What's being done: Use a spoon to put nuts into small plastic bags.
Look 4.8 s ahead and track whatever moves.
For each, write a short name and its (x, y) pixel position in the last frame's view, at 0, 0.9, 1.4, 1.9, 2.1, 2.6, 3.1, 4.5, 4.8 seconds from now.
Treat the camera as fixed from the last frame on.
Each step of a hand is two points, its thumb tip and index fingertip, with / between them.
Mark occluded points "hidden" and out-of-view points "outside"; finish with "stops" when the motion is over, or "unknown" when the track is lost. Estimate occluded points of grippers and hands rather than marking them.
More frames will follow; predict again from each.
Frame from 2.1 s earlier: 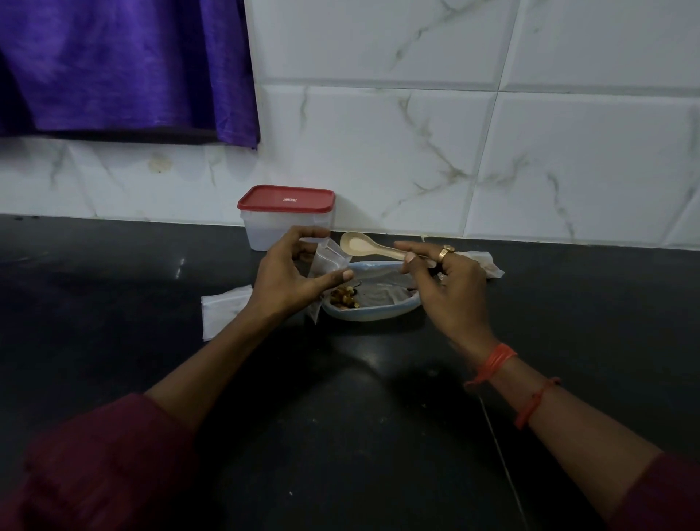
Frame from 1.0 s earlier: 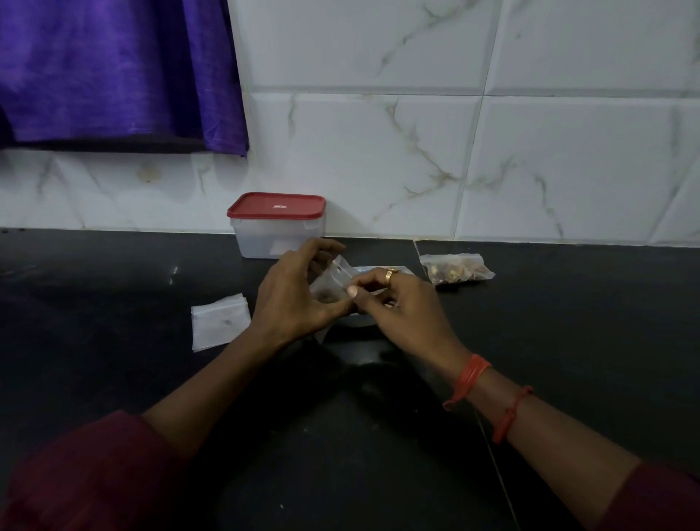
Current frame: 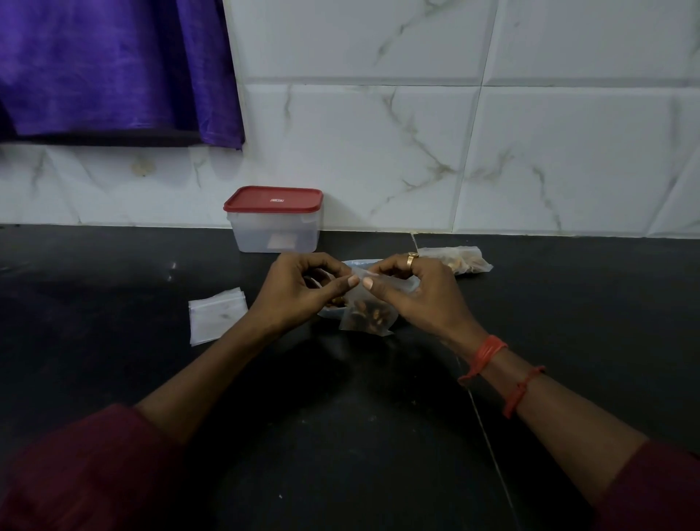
small clear zip bag: (370, 303) (366, 305) (369, 301) (361, 303) (361, 300) (359, 288) (353, 265) (426, 251) (427, 255)
left hand: (354, 281)/(350, 277) (352, 279)/(349, 276) (351, 276)/(347, 274) (345, 275)/(343, 274) (343, 271)/(342, 270) (345, 270)/(344, 264) (353, 284)/(353, 262) (312, 240)/(301, 229) (314, 244)/(302, 232)
right hand: (367, 279)/(369, 271) (363, 281)/(365, 276) (364, 275)/(372, 276) (372, 286)/(373, 277) (374, 284)/(376, 269) (382, 273)/(378, 254) (365, 291)/(374, 246) (427, 246)/(436, 247) (433, 239)/(437, 235)

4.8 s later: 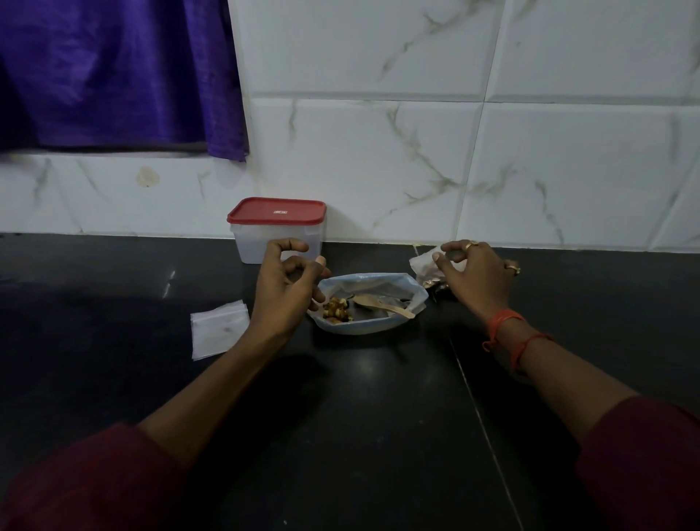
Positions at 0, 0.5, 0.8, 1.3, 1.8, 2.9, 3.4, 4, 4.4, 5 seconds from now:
small clear zip bag: (219, 328) (219, 328) (223, 337) (225, 335) (290, 275) (248, 310) (244, 309) (262, 259) (299, 262) (365, 276)
small clear zip bag: hidden hidden hidden hidden (294, 281) (234, 334) (223, 335) (234, 328) (236, 338) (236, 338)
left hand: (319, 258)/(307, 246) (315, 273)/(313, 258) (236, 323)/(239, 304) (230, 324)/(223, 302) (278, 244)/(275, 234) (237, 283)/(226, 298) (231, 279)/(220, 295) (234, 244)/(235, 248) (272, 254)/(268, 254) (356, 284)/(347, 271)
right hand: (437, 253)/(441, 249) (354, 309)/(352, 291) (364, 308)/(359, 279) (370, 310)/(365, 281) (366, 304)/(361, 279) (268, 354)/(267, 322) (223, 358)/(247, 329) (238, 350)/(250, 317) (300, 304)/(297, 288) (356, 291)/(357, 272)

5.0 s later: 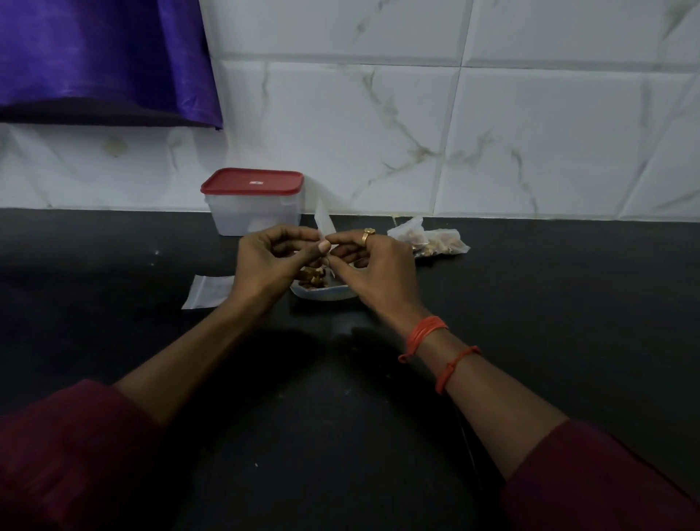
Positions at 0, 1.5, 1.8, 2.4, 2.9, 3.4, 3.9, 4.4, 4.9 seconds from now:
small clear zip bag: (325, 232) (309, 244) (316, 248) (318, 240) (321, 259) (312, 255) (288, 244) (289, 254) (293, 260)
left hand: (326, 248)/(318, 237) (321, 242)/(324, 249) (323, 245)/(324, 253) (335, 253)/(327, 256) (331, 288)/(333, 218) (328, 279)/(322, 226) (309, 260)/(287, 216) (310, 267)/(295, 226) (310, 264)/(300, 230)
right hand: (328, 256)/(329, 238) (323, 259)/(330, 239) (333, 254)/(334, 250) (338, 261)/(339, 252) (321, 272)/(323, 236) (356, 248)/(330, 245) (364, 272)/(383, 270) (358, 266)/(354, 259) (352, 267)/(346, 263)

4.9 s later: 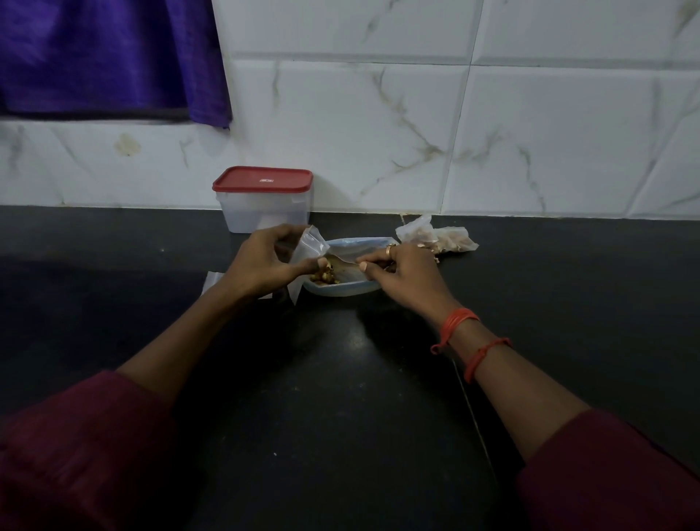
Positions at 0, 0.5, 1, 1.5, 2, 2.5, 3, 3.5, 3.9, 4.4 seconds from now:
small wooden spoon: (350, 263) (353, 269) (347, 271) (354, 265) (358, 257) (365, 244) (340, 247) (353, 225) (364, 255) (350, 268)
left hand: (323, 260)/(312, 227) (323, 261)/(312, 229) (320, 257)/(311, 228) (316, 258)/(306, 228) (316, 265)/(300, 226) (320, 269)/(299, 229) (327, 268)/(310, 225) (316, 259)/(301, 223) (311, 259)/(296, 226) (313, 260)/(300, 230)
right hand: (364, 264)/(358, 260) (368, 266)/(360, 268) (359, 271)/(355, 273) (369, 258)/(366, 269) (387, 245)/(383, 258) (396, 230)/(387, 235) (347, 247)/(345, 235) (377, 220)/(373, 215) (379, 246)/(375, 244) (368, 259)/(361, 263)

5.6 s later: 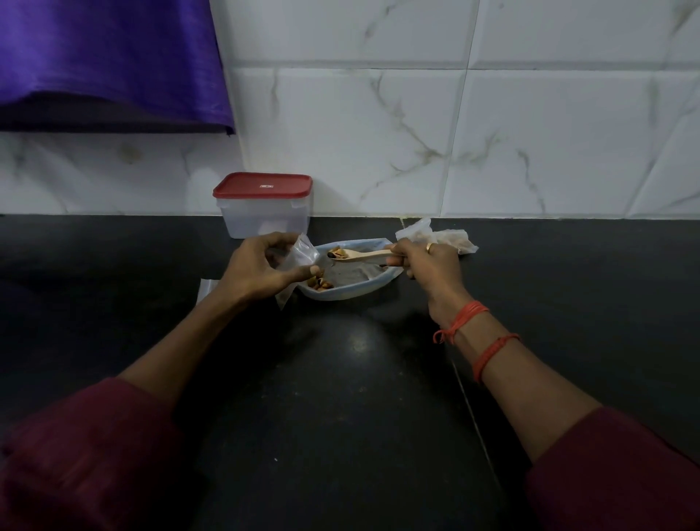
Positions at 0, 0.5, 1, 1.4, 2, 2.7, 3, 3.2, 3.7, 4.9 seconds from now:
small wooden spoon: (360, 255) (336, 245) (341, 236) (366, 262) (347, 277) (357, 265) (361, 254) (354, 238) (332, 243) (355, 268)
right hand: (396, 246)/(388, 253) (353, 247)/(348, 234) (367, 241)/(363, 228) (383, 241)/(379, 248) (364, 264)/(360, 271) (388, 255)/(382, 259) (397, 247)/(389, 247) (393, 237)/(383, 234) (354, 254)/(345, 238) (372, 256)/(368, 254)

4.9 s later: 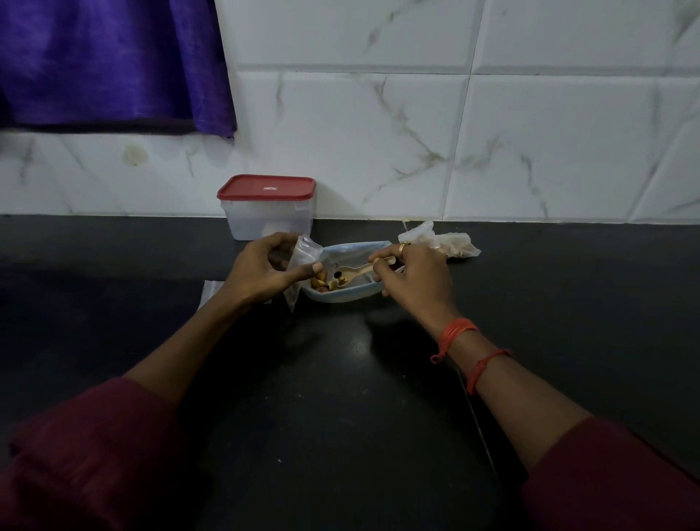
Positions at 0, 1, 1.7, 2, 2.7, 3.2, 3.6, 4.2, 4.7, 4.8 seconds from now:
small wooden spoon: (359, 270) (360, 262) (332, 256) (348, 242) (365, 244) (369, 260) (379, 256) (363, 231) (384, 259) (388, 260)
right hand: (375, 259)/(371, 257) (399, 256)/(389, 257) (352, 266)/(338, 249) (372, 244)/(366, 233) (379, 247)/(373, 238) (379, 254)/(372, 250) (397, 239)/(391, 246) (386, 244)/(372, 234) (400, 243)/(393, 247) (405, 243)/(400, 247)

